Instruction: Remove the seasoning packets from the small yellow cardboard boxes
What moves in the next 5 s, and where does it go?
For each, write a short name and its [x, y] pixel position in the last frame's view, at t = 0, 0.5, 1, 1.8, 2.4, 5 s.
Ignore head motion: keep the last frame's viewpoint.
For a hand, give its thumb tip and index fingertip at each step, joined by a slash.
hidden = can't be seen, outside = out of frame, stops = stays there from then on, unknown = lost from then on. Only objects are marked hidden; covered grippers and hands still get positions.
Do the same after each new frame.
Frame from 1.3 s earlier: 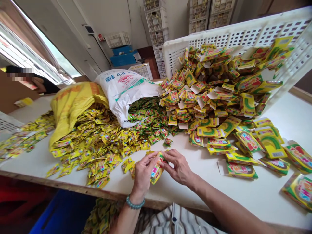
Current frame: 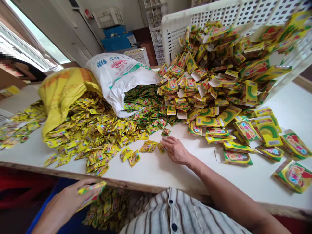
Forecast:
bunch of yellow and green seasoning packets: [161, 148] [178, 136] [170, 140] [169, 139] [180, 135] [215, 118]
right hand: [167, 151]/[159, 143] [180, 139]/[177, 139] [175, 135]/[175, 134] [170, 138]/[172, 138] [184, 134]/[180, 130] [222, 114]/[221, 109]

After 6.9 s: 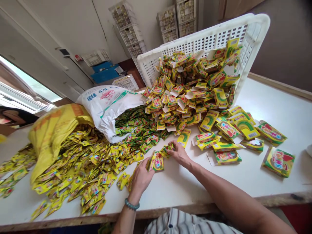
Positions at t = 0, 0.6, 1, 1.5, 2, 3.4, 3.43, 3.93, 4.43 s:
small yellow cardboard box: [152, 162] [157, 175] [157, 174] [160, 175] [156, 178] [155, 174] [155, 173] [155, 172] [153, 178]
bunch of yellow and green seasoning packets: [167, 151] [162, 157] [164, 156] [163, 156] [159, 159] hidden hidden hidden hidden
left hand: [152, 168]/[151, 157] [159, 165]/[157, 160] [160, 165]/[158, 160] [161, 164]/[160, 158] [158, 165]/[159, 160] [153, 159]/[150, 155] [152, 158]/[149, 155] [154, 165]/[147, 155] [154, 166]/[146, 161]
right hand: [166, 150]/[168, 145] [162, 156]/[163, 151] [167, 158]/[164, 155] [162, 156]/[166, 153] [159, 160]/[162, 160] [154, 164]/[156, 159] [155, 163]/[157, 158] [156, 160]/[157, 164] [155, 165]/[155, 167]

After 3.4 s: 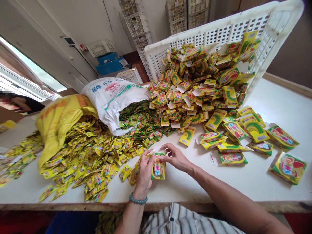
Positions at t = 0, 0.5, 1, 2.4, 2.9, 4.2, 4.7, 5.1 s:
small yellow cardboard box: [158, 168] [157, 168] [155, 173] [93, 223] hidden hidden hidden hidden
small yellow cardboard box: [187, 136] [187, 136] [187, 136] [186, 136] [171, 151] [174, 156] stops
bunch of yellow and green seasoning packets: hidden hidden hidden [146, 161] [148, 160] [169, 143] [164, 148] [172, 139]
left hand: [156, 154]/[152, 150] [157, 161]/[150, 151] [157, 162]/[149, 156] [102, 203]/[99, 199] [151, 163]/[148, 156] [148, 145]/[149, 141] [162, 153]/[160, 146] [166, 156]/[155, 147]
right hand: [158, 159]/[160, 154] [160, 156]/[160, 160] [158, 161]/[158, 163] [180, 135]/[182, 129] [161, 163]/[158, 153] [169, 141]/[172, 143] [167, 146]/[171, 147] [175, 138]/[178, 140]

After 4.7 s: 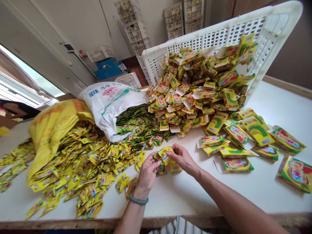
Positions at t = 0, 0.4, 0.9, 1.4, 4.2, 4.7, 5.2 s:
small yellow cardboard box: [162, 168] [160, 164] [158, 169] [158, 176] hidden hidden [149, 188]
bunch of yellow and green seasoning packets: [163, 155] [172, 144] [167, 152] [164, 156] hidden hidden hidden
left hand: [161, 160]/[160, 152] [165, 163]/[154, 153] [161, 167]/[159, 162] [162, 169]/[161, 162] unknown
right hand: [167, 152]/[171, 153] [175, 143]/[179, 145] [170, 149]/[175, 150] [166, 154]/[170, 155] unknown

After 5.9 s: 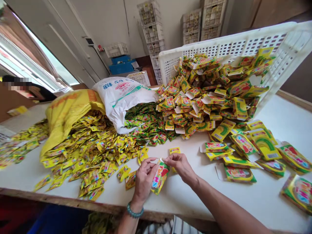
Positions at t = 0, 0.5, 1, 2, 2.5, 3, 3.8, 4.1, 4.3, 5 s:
small yellow cardboard box: [175, 155] [175, 155] [173, 160] [166, 182] [166, 182] [166, 182] [166, 182] [170, 181] [160, 165] [160, 168]
bunch of yellow and green seasoning packets: hidden hidden hidden [163, 147] [167, 162] [166, 160] [166, 157] [173, 151] [175, 148] [171, 153]
left hand: [159, 165]/[155, 160] [157, 161]/[153, 158] [107, 202]/[107, 192] [163, 150]/[161, 146] [164, 158]/[165, 156] [146, 156]/[140, 158] [160, 161]/[160, 158] [169, 176]/[162, 163] [165, 173]/[161, 156] [160, 161]/[160, 156]
right hand: [162, 159]/[166, 165] [159, 163]/[156, 162] [170, 156]/[171, 149] [167, 152]/[169, 145] [166, 162]/[168, 162] unknown

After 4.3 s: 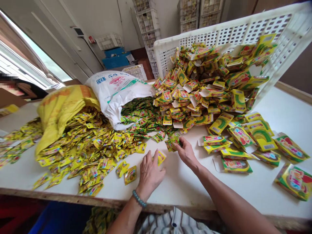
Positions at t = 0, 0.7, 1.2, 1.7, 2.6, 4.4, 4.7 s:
small yellow cardboard box: [158, 160] [158, 163] [161, 166] [161, 167] [159, 168] [149, 180] hidden
bunch of yellow and green seasoning packets: [173, 142] [168, 148] [169, 149] [166, 151] hidden hidden hidden
left hand: [163, 167]/[159, 151] [158, 156]/[158, 151] [162, 159]/[162, 154] [162, 157]/[162, 153] [160, 155]/[158, 152] [152, 163]/[147, 158] unknown
right hand: [174, 143]/[175, 144] [170, 145]/[170, 144] [168, 147]/[167, 147] [165, 149]/[167, 150] [159, 155]/[162, 160] [152, 169]/[145, 167] [160, 155]/[155, 150]

